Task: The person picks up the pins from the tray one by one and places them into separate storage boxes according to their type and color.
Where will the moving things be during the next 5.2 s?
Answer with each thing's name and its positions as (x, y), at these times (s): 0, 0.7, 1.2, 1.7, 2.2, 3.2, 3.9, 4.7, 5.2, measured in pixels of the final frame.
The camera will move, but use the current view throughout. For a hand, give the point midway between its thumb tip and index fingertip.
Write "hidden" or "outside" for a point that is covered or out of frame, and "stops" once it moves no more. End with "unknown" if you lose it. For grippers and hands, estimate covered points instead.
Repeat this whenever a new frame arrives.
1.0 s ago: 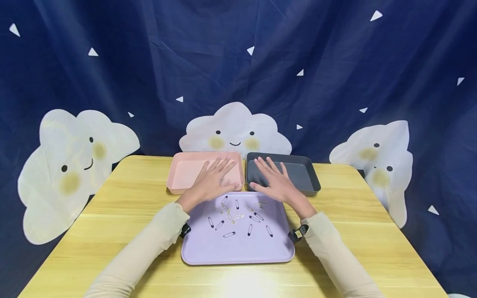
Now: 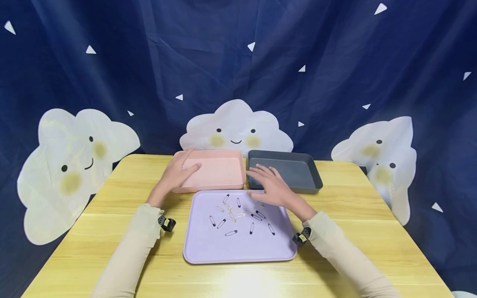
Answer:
left hand: (195, 155) (169, 158) (167, 167) (168, 170) (169, 170) stops
right hand: (246, 182) (237, 197) (236, 201) (236, 201) (239, 202) (241, 208) stops

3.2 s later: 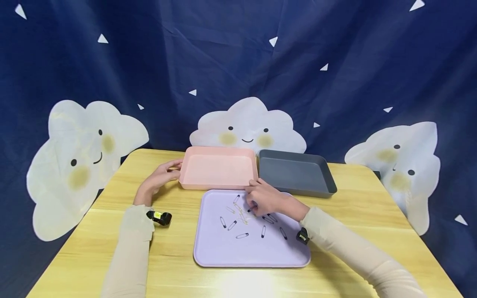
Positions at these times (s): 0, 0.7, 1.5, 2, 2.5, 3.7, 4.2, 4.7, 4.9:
black safety pin: (252, 208) (251, 209) (252, 209) (252, 209) (251, 209) (248, 178) (247, 165) (245, 161) (243, 161)
right hand: (253, 210) (253, 210) (254, 209) (255, 210) (254, 210) (250, 178) (249, 166) (248, 161) (245, 161)

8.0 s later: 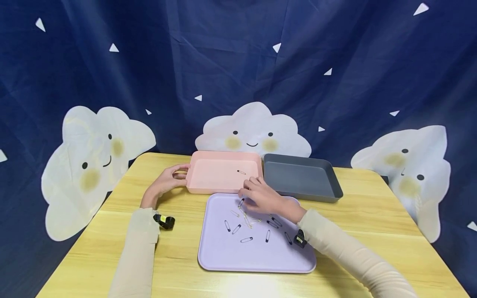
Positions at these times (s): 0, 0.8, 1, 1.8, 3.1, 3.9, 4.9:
black safety pin: (241, 203) (241, 203) (241, 203) (245, 208) (248, 210) (247, 209) (240, 176)
right hand: (241, 201) (242, 202) (244, 204) (251, 209) (254, 211) (253, 210) (244, 176)

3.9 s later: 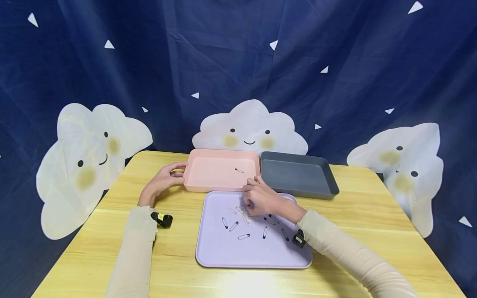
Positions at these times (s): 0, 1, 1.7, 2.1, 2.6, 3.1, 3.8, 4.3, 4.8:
black safety pin: (244, 206) (237, 174) (234, 163) (231, 164) (230, 168) (232, 172) (230, 175) stops
right hand: (250, 207) (241, 174) (238, 164) (235, 165) (234, 169) (236, 173) (232, 172) stops

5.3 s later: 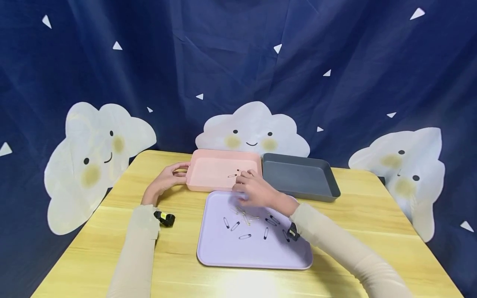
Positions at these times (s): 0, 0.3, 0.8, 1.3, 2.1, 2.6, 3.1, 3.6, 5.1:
black safety pin: (236, 226) (236, 226) (236, 226) (236, 226) (235, 226) (236, 226) (236, 226) (236, 225) (240, 217)
right hand: (235, 196) (235, 206) (236, 217) (236, 223) (237, 226) (239, 225) (239, 226) (240, 226) (244, 219)

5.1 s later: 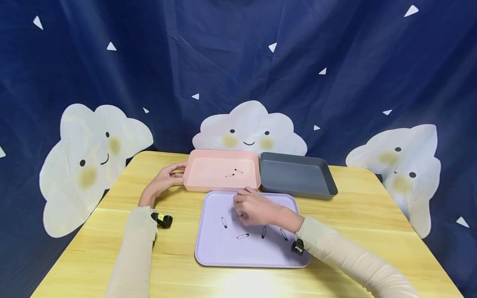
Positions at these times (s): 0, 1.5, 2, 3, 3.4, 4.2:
black safety pin: (237, 216) (236, 190) (235, 180) (227, 164) (224, 168) (218, 175)
right hand: (241, 218) (242, 191) (239, 180) (231, 166) (227, 172) (220, 175)

